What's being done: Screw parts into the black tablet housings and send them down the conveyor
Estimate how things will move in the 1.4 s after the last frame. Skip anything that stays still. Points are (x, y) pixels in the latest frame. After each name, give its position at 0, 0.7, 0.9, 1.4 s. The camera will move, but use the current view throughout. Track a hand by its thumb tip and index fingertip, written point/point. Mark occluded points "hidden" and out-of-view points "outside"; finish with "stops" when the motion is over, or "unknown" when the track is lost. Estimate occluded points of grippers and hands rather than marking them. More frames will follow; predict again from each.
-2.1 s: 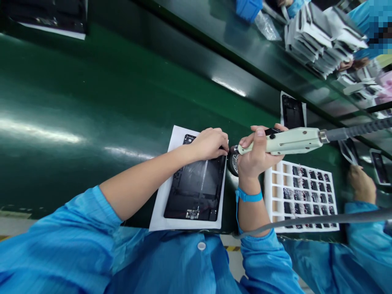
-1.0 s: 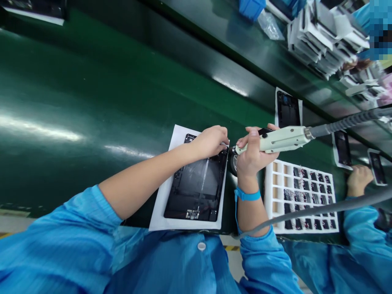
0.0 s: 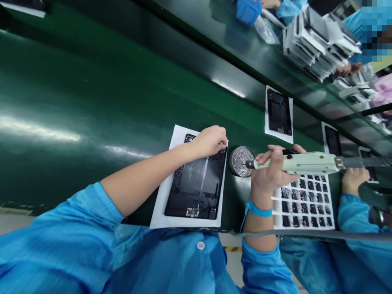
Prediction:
pale green electric screwdriver: (300, 163) (292, 160) (291, 160) (269, 135)
right hand: (279, 147)/(293, 147) (271, 147)/(284, 147) (272, 148)/(287, 147) (248, 125)/(262, 122)

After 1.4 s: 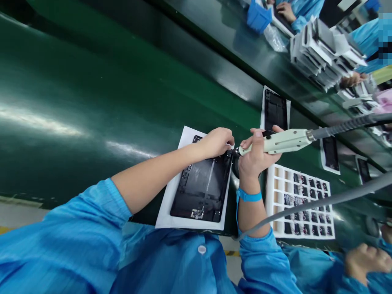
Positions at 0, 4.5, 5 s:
black tablet housing on white sheet: (203, 180) (84, 5) (84, 5)
left hand: (228, 146)/(232, 147) (283, 198)/(278, 198) (282, 191)/(284, 197)

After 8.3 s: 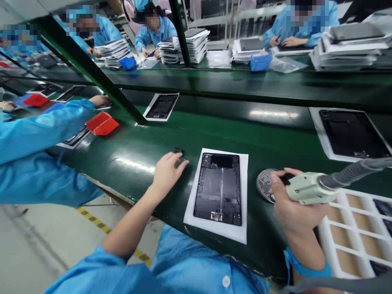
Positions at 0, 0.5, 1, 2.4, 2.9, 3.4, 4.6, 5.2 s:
pale green electric screwdriver: (306, 188) (307, 189) (305, 186) (304, 181) (305, 182) (310, 181) (318, 163) (266, 134)
small black speaker: hidden hidden (220, 157) (233, 157) (234, 157) (235, 157) hidden hidden
left hand: (188, 164)/(185, 160) (178, 154)/(178, 156) (223, 155)/(220, 156) (234, 155)/(233, 159) (234, 153)/(233, 157) (236, 154)/(235, 156) (240, 155)/(239, 158) (242, 155)/(240, 157)
right hand: (271, 175)/(281, 174) (271, 176)/(281, 173) (272, 174)/(281, 170) (271, 173)/(284, 167) (272, 173)/(283, 169) (279, 168)/(296, 163) (288, 151)/(309, 147) (245, 132)/(259, 125)

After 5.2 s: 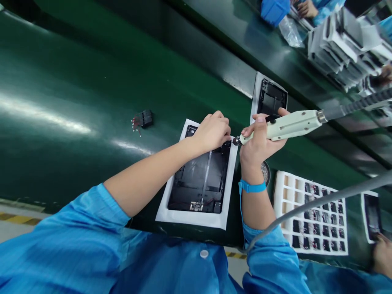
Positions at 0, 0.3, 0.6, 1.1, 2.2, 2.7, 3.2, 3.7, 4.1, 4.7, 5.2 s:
pale green electric screwdriver: (287, 127) (283, 125) (283, 126) (315, 164) (311, 162) (310, 161) (286, 125) (273, 123) (282, 124) (294, 126) (291, 125)
right hand: (262, 116)/(278, 111) (258, 115)/(272, 111) (262, 118)/(278, 112) (294, 150)/(313, 147) (290, 147)/(305, 147) (289, 147)/(305, 146) (265, 109)/(281, 107) (251, 110)/(265, 108) (259, 111)/(276, 107) (269, 110)/(287, 106) (268, 110)/(284, 107)

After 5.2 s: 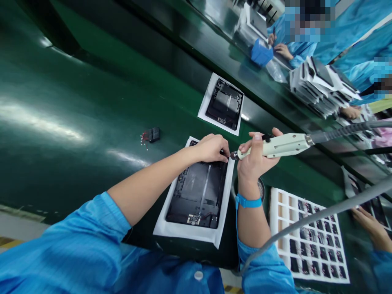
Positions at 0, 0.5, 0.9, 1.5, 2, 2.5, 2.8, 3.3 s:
pale green electric screwdriver: (279, 145) (269, 144) (263, 145) (271, 148) (271, 148) (271, 147) (271, 147) (265, 145)
left hand: (224, 159)/(227, 158) (214, 148)/(229, 150) (215, 148)/(228, 151) (222, 148)/(227, 150) stops
right hand: (259, 133)/(272, 131) (250, 134)/(263, 131) (245, 133)/(255, 134) (253, 137)/(266, 132) (254, 138)/(269, 133) (254, 137)/(267, 132) (254, 137)/(268, 132) (247, 137)/(259, 133)

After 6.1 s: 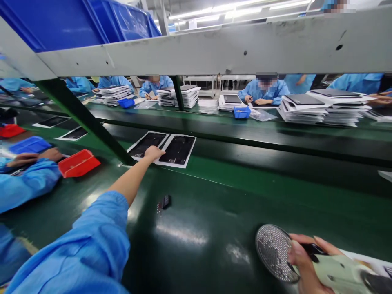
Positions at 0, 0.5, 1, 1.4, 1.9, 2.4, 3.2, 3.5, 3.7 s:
pale green electric screwdriver: (346, 276) (339, 271) (333, 267) (329, 263) (328, 264) (327, 262) (328, 260) (321, 256) (321, 257)
black tablet housing on white sheet: (178, 149) (193, 162) (218, 292) (219, 292) (219, 292) (215, 282) (220, 283) stops
small black speaker: hidden hidden hidden hidden (210, 225) (239, 227) (244, 229) stops
left hand: (166, 152)/(160, 153) (185, 175)/(184, 170) outside (168, 204)/(170, 204) (211, 224)/(209, 223) (241, 223)/(240, 230) (246, 225)/(244, 228) stops

